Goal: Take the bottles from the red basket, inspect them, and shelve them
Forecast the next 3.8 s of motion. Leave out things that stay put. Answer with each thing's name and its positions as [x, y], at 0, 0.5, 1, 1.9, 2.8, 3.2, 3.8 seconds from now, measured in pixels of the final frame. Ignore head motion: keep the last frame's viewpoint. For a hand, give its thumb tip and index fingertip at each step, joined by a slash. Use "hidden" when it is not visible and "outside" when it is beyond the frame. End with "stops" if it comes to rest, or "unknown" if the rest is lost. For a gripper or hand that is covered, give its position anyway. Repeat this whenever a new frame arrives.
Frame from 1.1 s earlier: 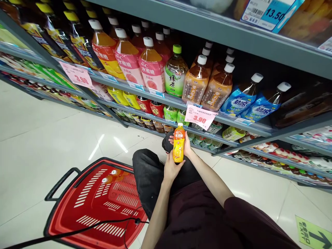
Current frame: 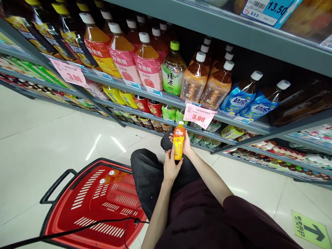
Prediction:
left hand: [181, 157]/[174, 146] [181, 157]/[175, 146] [182, 158]/[175, 146] [169, 155]/[177, 153] [172, 154]/[178, 152] [182, 159]/[175, 151] [176, 160]/[184, 154]
right hand: [186, 131]/[174, 132] [186, 131]/[175, 132] [186, 130]/[175, 131] [192, 131]/[181, 130] stops

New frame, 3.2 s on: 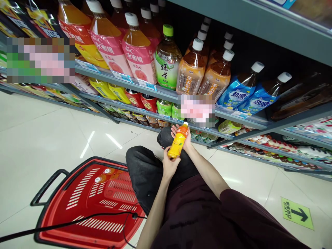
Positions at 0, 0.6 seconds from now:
left hand: [179, 156]/[171, 147] [172, 157]/[181, 151]

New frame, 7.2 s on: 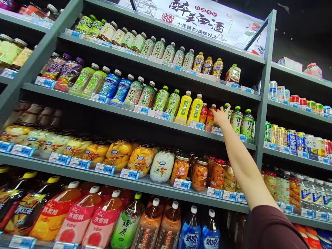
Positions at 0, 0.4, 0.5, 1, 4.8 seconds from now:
right hand: [212, 119]/[211, 110] [212, 117]/[212, 109] [207, 114]/[206, 111] outside outside

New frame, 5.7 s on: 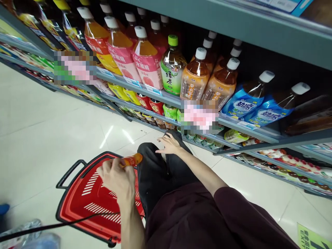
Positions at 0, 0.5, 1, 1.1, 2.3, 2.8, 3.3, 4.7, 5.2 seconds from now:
small orange juice bottle with white cap: [127, 162] [166, 149] [170, 139] [171, 139] [170, 138] [171, 138] [169, 138] [175, 138] [174, 137]
left hand: [125, 165]/[126, 164] [175, 152]/[174, 144] [169, 147]/[165, 144] [172, 148]/[166, 144] [173, 149]/[168, 145] [176, 152]/[165, 144] unknown

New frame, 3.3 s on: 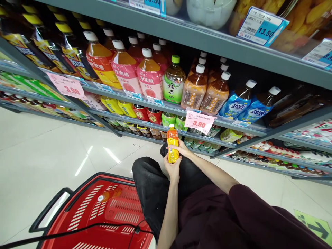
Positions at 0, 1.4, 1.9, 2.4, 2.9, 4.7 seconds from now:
right hand: [170, 147]/[171, 139] [174, 141]/[174, 140] [173, 142]/[174, 141] [174, 141]/[175, 140] [173, 143]/[179, 138] [173, 140]/[176, 138]

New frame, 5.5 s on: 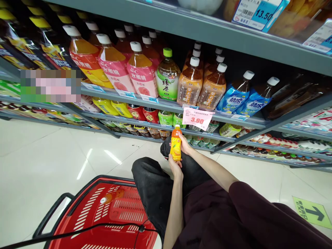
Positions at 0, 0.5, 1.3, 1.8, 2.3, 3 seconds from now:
small orange juice bottle with white cap: [176, 144] [173, 145] [171, 146] [172, 145] [179, 144] [183, 145]
left hand: [169, 154]/[177, 156] [165, 157]/[175, 155] [164, 159]/[176, 156] [165, 158]/[174, 154] [180, 154]/[176, 154] [182, 159]/[187, 154]
right hand: [178, 132]/[175, 135] [173, 138]/[177, 136] [169, 143]/[174, 136] [171, 140]/[175, 135] [183, 129]/[174, 135] [189, 131]/[179, 134]

